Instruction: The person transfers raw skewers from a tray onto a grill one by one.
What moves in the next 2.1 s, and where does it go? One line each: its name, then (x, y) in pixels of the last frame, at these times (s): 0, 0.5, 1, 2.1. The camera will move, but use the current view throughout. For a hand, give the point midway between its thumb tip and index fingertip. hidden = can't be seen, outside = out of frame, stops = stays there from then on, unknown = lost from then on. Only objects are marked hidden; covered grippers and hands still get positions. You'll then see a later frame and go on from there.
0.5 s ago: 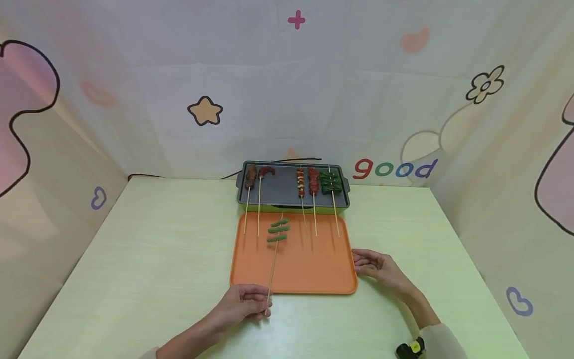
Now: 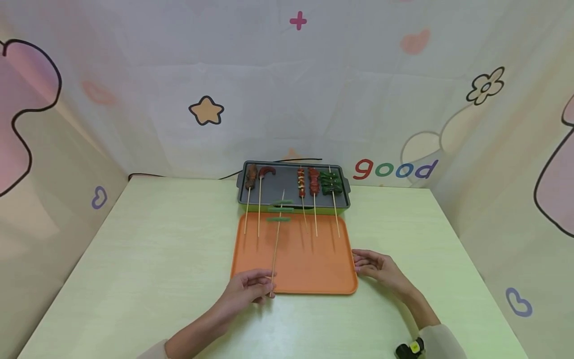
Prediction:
green bean skewer: (280, 221) (282, 201) (283, 197) (283, 193)
left hand: (279, 272) (288, 245) (290, 235) (287, 233)

